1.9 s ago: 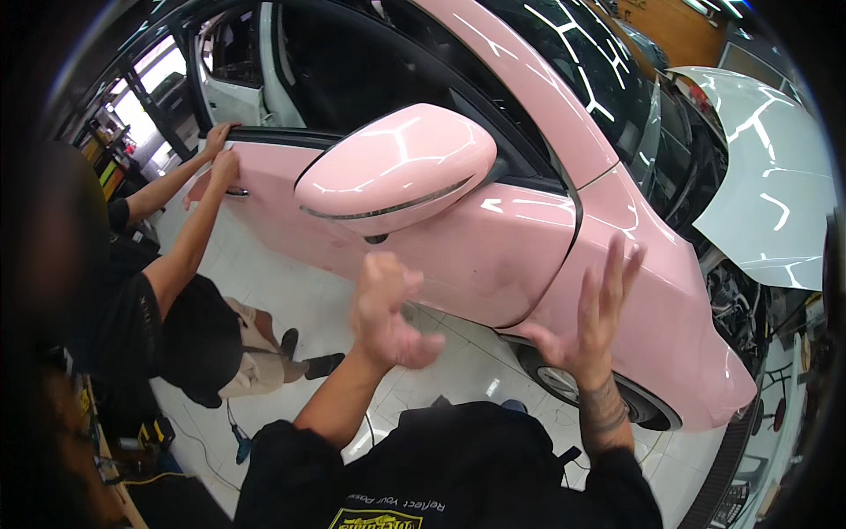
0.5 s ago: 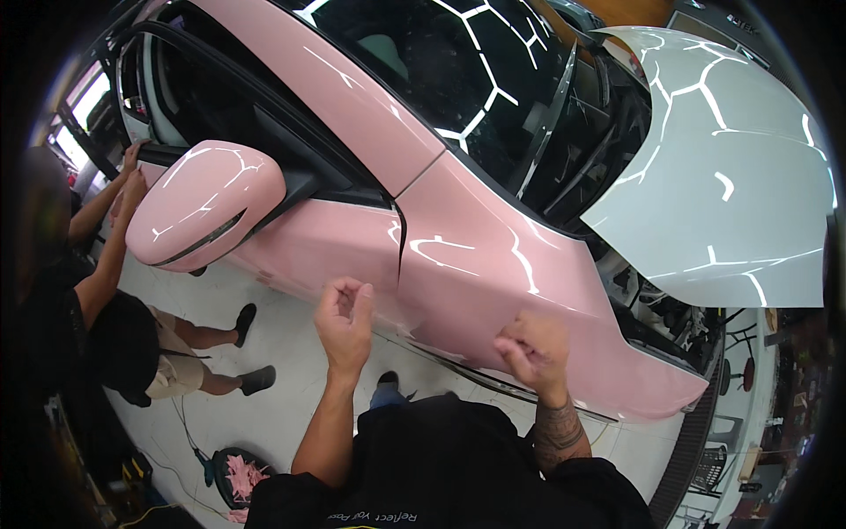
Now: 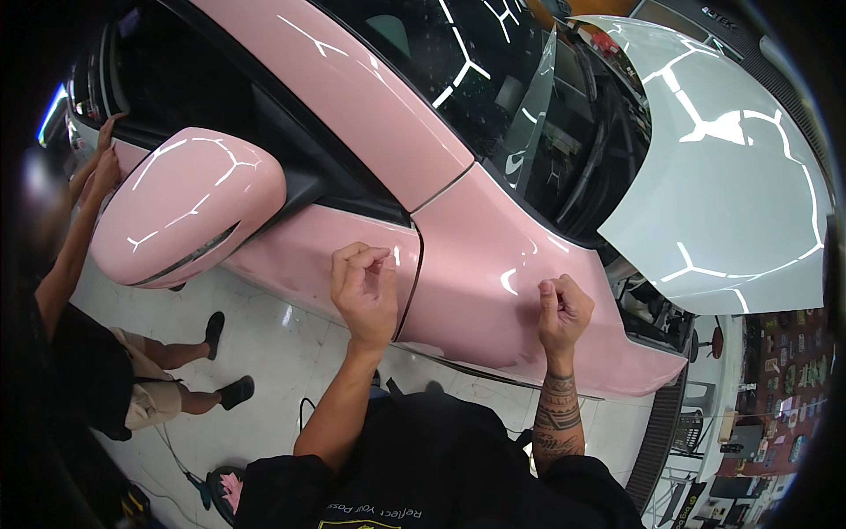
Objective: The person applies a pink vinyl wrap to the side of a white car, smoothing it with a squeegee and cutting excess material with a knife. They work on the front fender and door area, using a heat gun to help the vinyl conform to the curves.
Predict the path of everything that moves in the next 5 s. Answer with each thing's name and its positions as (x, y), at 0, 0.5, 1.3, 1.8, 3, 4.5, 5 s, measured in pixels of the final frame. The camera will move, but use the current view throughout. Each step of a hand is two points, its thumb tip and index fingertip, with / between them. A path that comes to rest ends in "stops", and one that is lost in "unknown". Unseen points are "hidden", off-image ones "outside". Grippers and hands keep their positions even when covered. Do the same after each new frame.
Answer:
left hand: (392, 259)/(387, 252) (415, 224)/(410, 212) (415, 226)/(413, 213) (415, 230)/(418, 218) (409, 230)/(412, 213) (367, 400)/(380, 391) (365, 473)/(338, 449)

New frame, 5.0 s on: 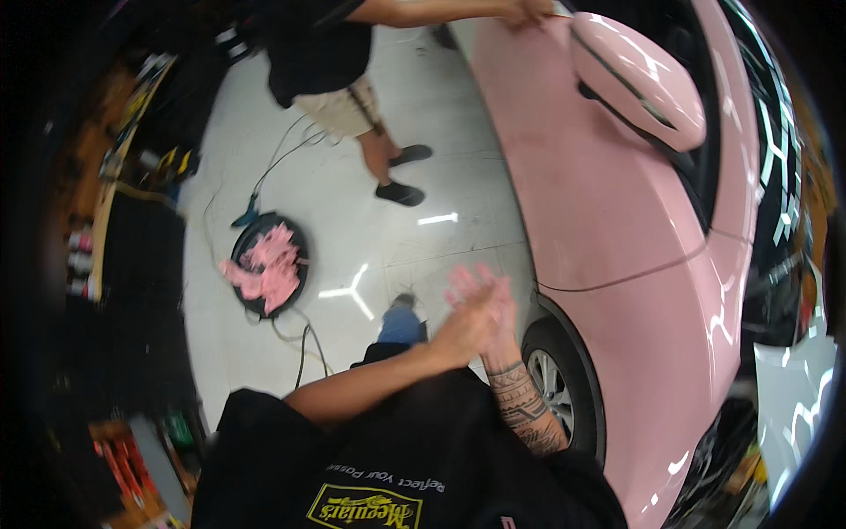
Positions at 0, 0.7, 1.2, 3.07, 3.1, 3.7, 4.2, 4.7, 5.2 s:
slim metal utility knife: hidden hidden hidden (560, 328) (561, 326) (611, 319) (653, 374) hidden hidden
left hand: (490, 328)/(497, 291) (306, 263)/(314, 242) (278, 272)/(279, 268) (552, 328)/(549, 343) (552, 326)/(550, 341) (610, 321)/(608, 339) (627, 358)/(620, 369) (642, 431)/(645, 433) (660, 253)/(666, 248)
right hand: (502, 275)/(471, 262) (354, 202)/(324, 213) (409, 340)/(404, 310) (533, 336)/(539, 337) (534, 334)/(540, 334) (586, 343)/(592, 346) (649, 420)/(648, 396) (602, 520)/(616, 485) (670, 293)/(677, 292)

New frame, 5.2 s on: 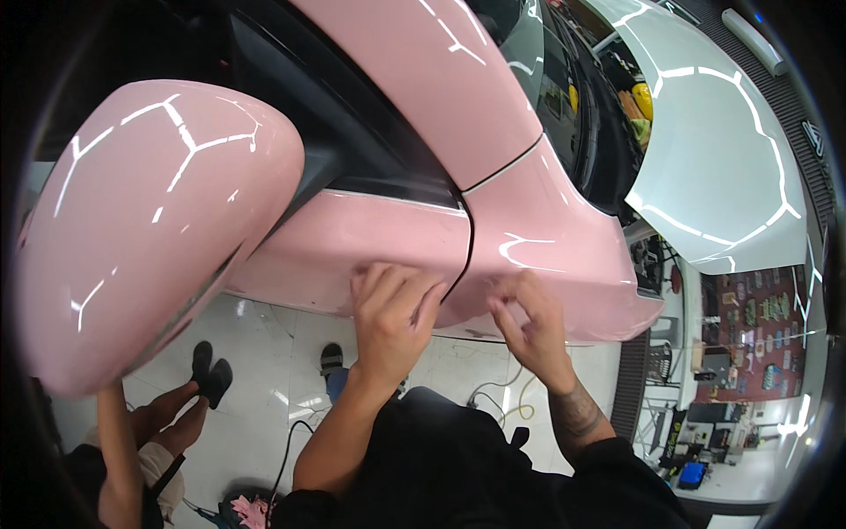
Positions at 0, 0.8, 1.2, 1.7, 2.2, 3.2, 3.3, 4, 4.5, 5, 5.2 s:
left hand: (435, 288)/(436, 281) (422, 272)/(426, 260) (420, 270)/(427, 255) (414, 261)/(421, 247) (439, 219)/(444, 199) (430, 212)/(438, 197) (430, 210)/(438, 196) (433, 216)/(436, 198) (420, 201)/(424, 183) (417, 200)/(422, 193) (415, 201)/(424, 194)
right hand: (490, 304)/(498, 297) (455, 207)/(467, 206) (450, 210)/(463, 210) (455, 219)/(466, 216) (576, 226)/(579, 223) (577, 220)/(580, 223) (577, 219)/(580, 224) (577, 221)/(580, 226) (571, 217)/(574, 219) stops

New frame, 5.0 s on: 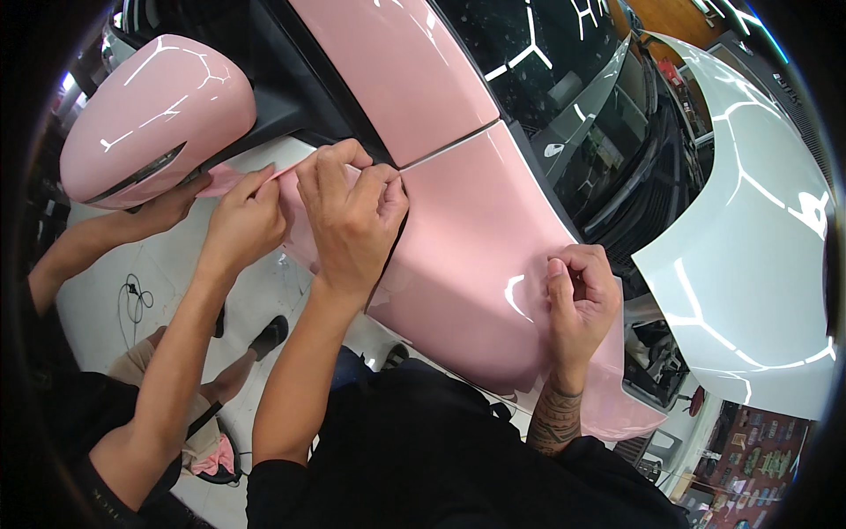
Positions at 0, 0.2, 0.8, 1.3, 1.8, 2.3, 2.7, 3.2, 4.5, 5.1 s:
slim metal utility knife: hidden hidden hidden hidden hidden hidden (442, 463) (458, 480) (461, 470) (444, 464)
left hand: (388, 186)/(388, 177) (388, 186)/(390, 180) (397, 186)/(390, 171) (396, 191)/(396, 179) (386, 387)/(383, 384) (476, 500)/(492, 466) (439, 459)/(451, 449) (447, 488)/(450, 488) (458, 479)/(447, 480) (445, 462)/(447, 452)
right hand: (551, 264)/(556, 265) (549, 263)/(556, 264) (550, 262)/(555, 263) (551, 259)/(553, 263) outside (605, 495)/(619, 487) (431, 499)/(437, 486) (493, 485)/(486, 478) (490, 454)/(476, 451) (466, 484)/(455, 472)

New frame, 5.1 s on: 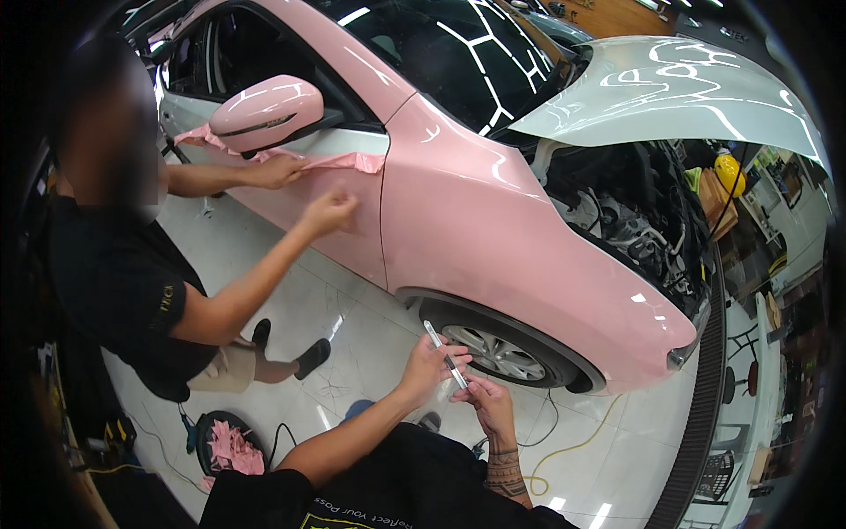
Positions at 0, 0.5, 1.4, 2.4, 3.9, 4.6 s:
slim metal utility knife: (446, 356) (449, 354) (421, 144) (415, 148) (413, 150) (412, 162)
left hand: (444, 346)/(446, 340) (446, 342)/(449, 342) (226, 392)/(228, 393) (235, 397)/(237, 397) (235, 374)/(238, 372) (229, 364)/(234, 364)
right hand: (472, 385)/(462, 376) (467, 373)/(454, 360) (419, 146)/(426, 149) (412, 149)/(415, 147) (411, 153)/(417, 153) (411, 164)/(418, 166)

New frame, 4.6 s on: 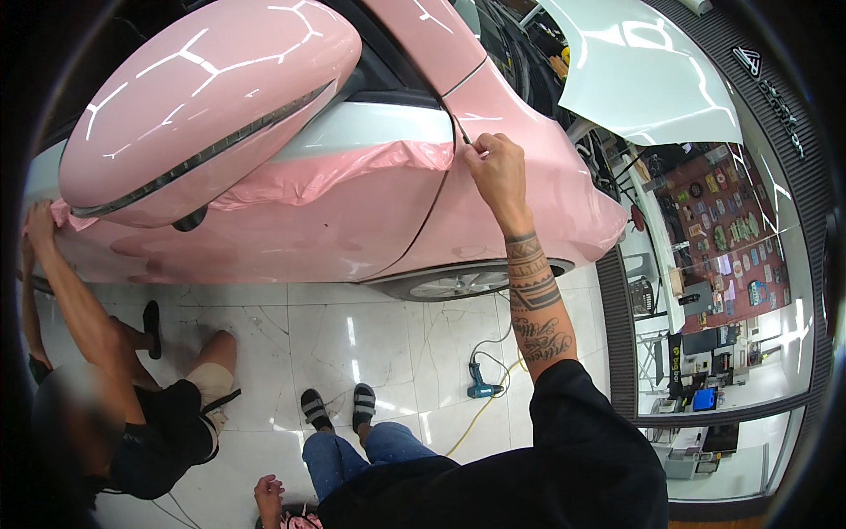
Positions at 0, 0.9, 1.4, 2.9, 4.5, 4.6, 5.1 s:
slim metal utility knife: (468, 142) (461, 196) (459, 193) (462, 182) (419, 247) (417, 247) (404, 259)
left hand: (273, 484)/(273, 477) (271, 483)/(268, 476) (277, 399)/(273, 389) (310, 339)/(307, 329) (307, 344)/(305, 333) stops
right hand: (471, 146)/(478, 147) (454, 173)/(458, 189) (458, 174)/(459, 188) (458, 167)/(458, 174) (417, 245)/(417, 245) (415, 246)/(416, 246) (402, 259)/(403, 261)

